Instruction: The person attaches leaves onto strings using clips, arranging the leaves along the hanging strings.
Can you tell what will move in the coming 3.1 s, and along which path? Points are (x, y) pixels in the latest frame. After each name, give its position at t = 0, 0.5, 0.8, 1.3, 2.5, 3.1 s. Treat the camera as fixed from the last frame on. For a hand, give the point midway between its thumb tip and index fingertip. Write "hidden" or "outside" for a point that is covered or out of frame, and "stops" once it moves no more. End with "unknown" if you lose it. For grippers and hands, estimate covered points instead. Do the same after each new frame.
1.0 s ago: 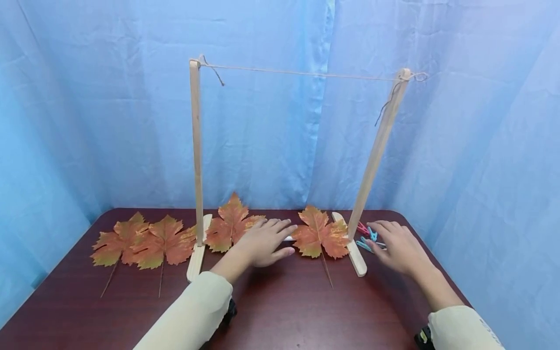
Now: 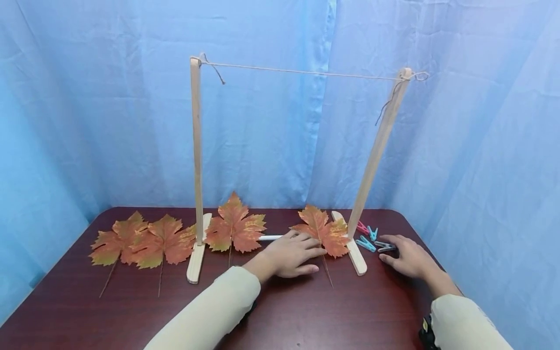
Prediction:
orange maple leaf: (322, 231) (322, 231) (322, 231) (321, 230) (328, 223) (310, 210)
clear gray clothespin: (386, 247) (386, 246) (386, 247) (384, 248) (401, 210) (421, 166)
left hand: (327, 258) (332, 266) (332, 268) (330, 268) (328, 225) (330, 193)
right hand: (383, 246) (380, 245) (380, 247) (378, 246) (392, 208) (413, 166)

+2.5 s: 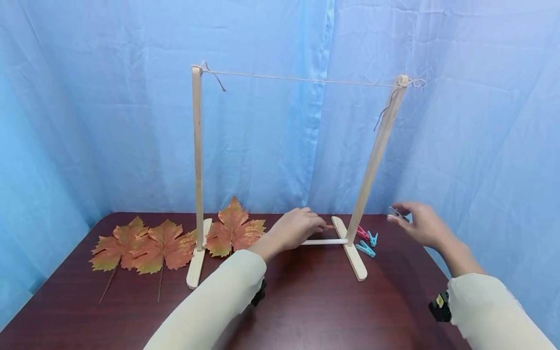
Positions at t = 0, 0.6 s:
orange maple leaf: (326, 227) (308, 215)
clear gray clothespin: (400, 215) (419, 171)
left hand: (327, 229) (330, 198)
right hand: (392, 213) (411, 171)

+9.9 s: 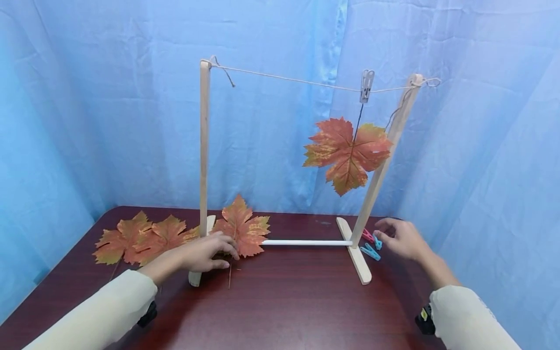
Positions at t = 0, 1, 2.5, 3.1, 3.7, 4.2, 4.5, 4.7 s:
orange maple leaf: (240, 228) (240, 226) (246, 218) (262, 213) (273, 203) (274, 197) (276, 193) (276, 191)
turquoise clothespin: (371, 252) (368, 248) (373, 238) (365, 233) (349, 220) (342, 213) (335, 202) (331, 194)
left hand: (240, 261) (247, 264) (261, 247) (270, 224) (276, 206) (276, 194) (279, 185) (280, 181)
right hand: (377, 229) (367, 245) (373, 237) (363, 232) (348, 222) (340, 211) (334, 200) (332, 193)

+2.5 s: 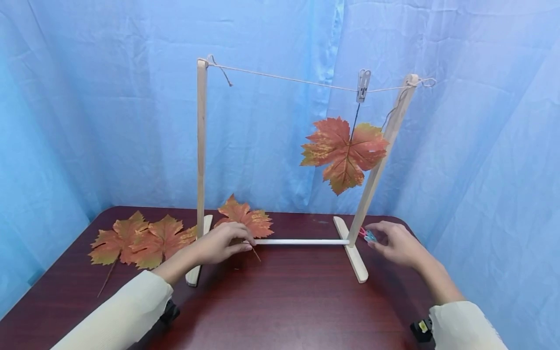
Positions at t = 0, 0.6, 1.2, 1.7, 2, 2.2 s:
orange maple leaf: (243, 218) (260, 212) (270, 203) (272, 196) (273, 192) (273, 190)
turquoise clothespin: (370, 237) (362, 231) (346, 219) (339, 212) (332, 201) (329, 193)
left hand: (258, 246) (267, 223) (273, 205) (274, 194) (277, 185) (278, 180)
right hand: (370, 236) (360, 230) (345, 221) (337, 210) (331, 199) (329, 192)

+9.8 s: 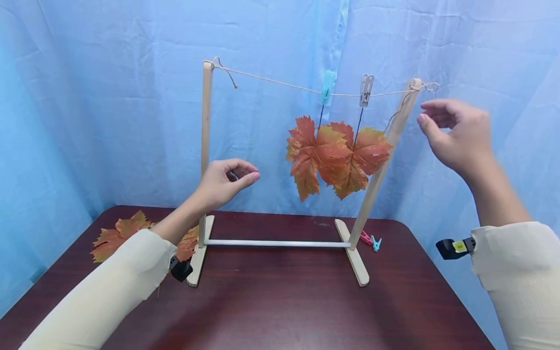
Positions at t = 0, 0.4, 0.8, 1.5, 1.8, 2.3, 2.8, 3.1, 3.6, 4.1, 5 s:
orange maple leaf: (185, 244) (185, 244) (185, 244) (185, 244) (185, 244) (185, 244) (173, 233) (172, 233) (169, 231) (174, 229) (169, 244)
orange maple leaf: (120, 236) (120, 236) (120, 236) (120, 236) (120, 236) (120, 236) (120, 236) (120, 236) (120, 236) (112, 246) (111, 278)
light blue clothespin: (376, 244) (376, 244) (376, 244) (376, 244) (376, 244) (382, 247) (382, 248) (382, 248) (383, 247) (384, 247) (389, 236)
left hand: (263, 175) (241, 199) (224, 215) (181, 248) (174, 264) (164, 278) (174, 278) (175, 280) (176, 275) (184, 271) (196, 245)
right hand: (422, 112) (414, 149) (404, 182) (382, 232) (379, 239) (384, 244) (384, 247) (384, 247) (385, 247) (382, 246) (385, 233)

